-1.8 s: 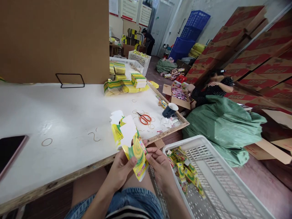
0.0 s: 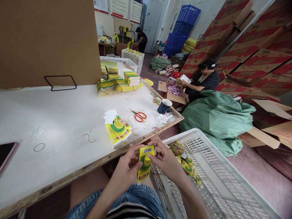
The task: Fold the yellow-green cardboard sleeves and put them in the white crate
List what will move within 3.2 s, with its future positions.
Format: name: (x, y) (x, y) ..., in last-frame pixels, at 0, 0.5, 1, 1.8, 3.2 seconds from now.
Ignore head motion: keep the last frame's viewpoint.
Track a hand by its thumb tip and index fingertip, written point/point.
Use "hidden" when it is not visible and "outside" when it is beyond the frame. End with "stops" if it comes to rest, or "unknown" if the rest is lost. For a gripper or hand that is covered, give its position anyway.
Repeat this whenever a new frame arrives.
yellow-green cardboard sleeve: (118, 127) (118, 127) (117, 127) (127, 144) (142, 167)
left hand: (143, 162)/(144, 144) (143, 160)/(142, 143) (132, 149)/(133, 136) (123, 150)/(126, 135) (140, 163)/(139, 154)
right hand: (149, 155)/(148, 146) (149, 155)/(148, 144) (162, 144)/(162, 136) (136, 147)/(136, 143) (146, 150)/(146, 159)

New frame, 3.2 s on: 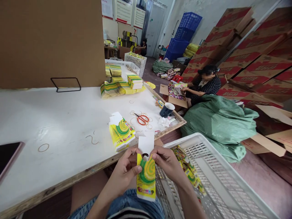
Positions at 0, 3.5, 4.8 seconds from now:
yellow-green cardboard sleeve: (122, 130) (135, 136) (131, 151)
left hand: (145, 167)/(143, 157) (130, 174)/(130, 173) (131, 152)/(120, 136)
right hand: (151, 154)/(150, 163) (146, 139)/(146, 139) (139, 153)/(141, 140)

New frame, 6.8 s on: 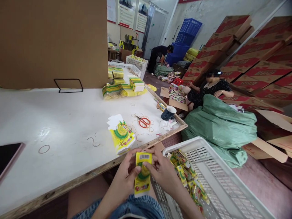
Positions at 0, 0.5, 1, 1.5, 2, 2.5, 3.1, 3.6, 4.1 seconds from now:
yellow-green cardboard sleeve: (121, 132) (120, 132) (127, 136) (130, 154) (137, 156) (146, 172) (147, 170) (145, 169) hidden
left hand: (143, 164)/(142, 150) (130, 149)/(127, 137) (122, 146)/(117, 133) (129, 152)/(133, 142) (136, 157)/(129, 139) (144, 171)/(138, 144) (145, 166)/(145, 148) (144, 164)/(143, 147) (134, 151)/(129, 136)
right hand: (146, 161)/(145, 153) (164, 145)/(166, 138) (142, 140)/(142, 140) (138, 157)/(139, 156) (144, 156)/(145, 143) (152, 153)/(150, 157) (150, 160)/(148, 151) (148, 158)/(148, 149) (166, 146)/(166, 140)

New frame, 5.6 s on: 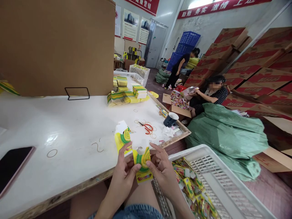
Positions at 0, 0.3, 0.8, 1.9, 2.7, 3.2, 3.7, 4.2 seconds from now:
yellow-green cardboard sleeve: (142, 162) (148, 175) (147, 169) (152, 175) hidden hidden hidden hidden
yellow-green cardboard sleeve: (123, 138) (123, 138) (123, 138) (123, 138) (132, 143) (130, 140) (133, 154) (142, 159)
left hand: (140, 162)/(132, 144) (146, 174)/(143, 158) (146, 169)/(146, 155) (150, 171)/(149, 156) (126, 147)/(122, 137) (122, 150)/(124, 142) (130, 159)/(134, 146) (136, 158)/(126, 143)
right hand: (148, 162)/(149, 146) (153, 158)/(151, 159) (154, 164)/(152, 153) (158, 161)/(155, 156) (143, 145)/(142, 144) (140, 144)/(140, 147) (138, 161)/(135, 154) (144, 160)/(146, 146)

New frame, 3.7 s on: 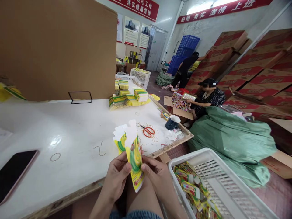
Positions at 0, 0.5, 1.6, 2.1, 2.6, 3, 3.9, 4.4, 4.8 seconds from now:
yellow-green cardboard sleeve: (135, 158) (144, 163) (155, 175) (153, 176) hidden hidden hidden hidden hidden
yellow-green cardboard sleeve: (121, 141) (121, 141) (121, 141) (121, 141) (128, 143) (128, 143) (134, 144) (143, 163) (148, 165)
left hand: (133, 163)/(136, 150) (138, 162)/(128, 147) (148, 173)/(148, 156) (147, 172)/(145, 154) (138, 160)/(135, 144) (134, 157)/(128, 142) (127, 153)/(116, 138) (140, 163)/(143, 154) (143, 163)/(133, 145)
right hand: (140, 165)/(137, 158) (146, 164)/(148, 150) (154, 167)/(152, 157) (154, 164)/(150, 157) (165, 156)/(165, 150) (138, 149)/(136, 145) (142, 148)/(144, 152) (146, 166)/(145, 162) (150, 167)/(152, 154)

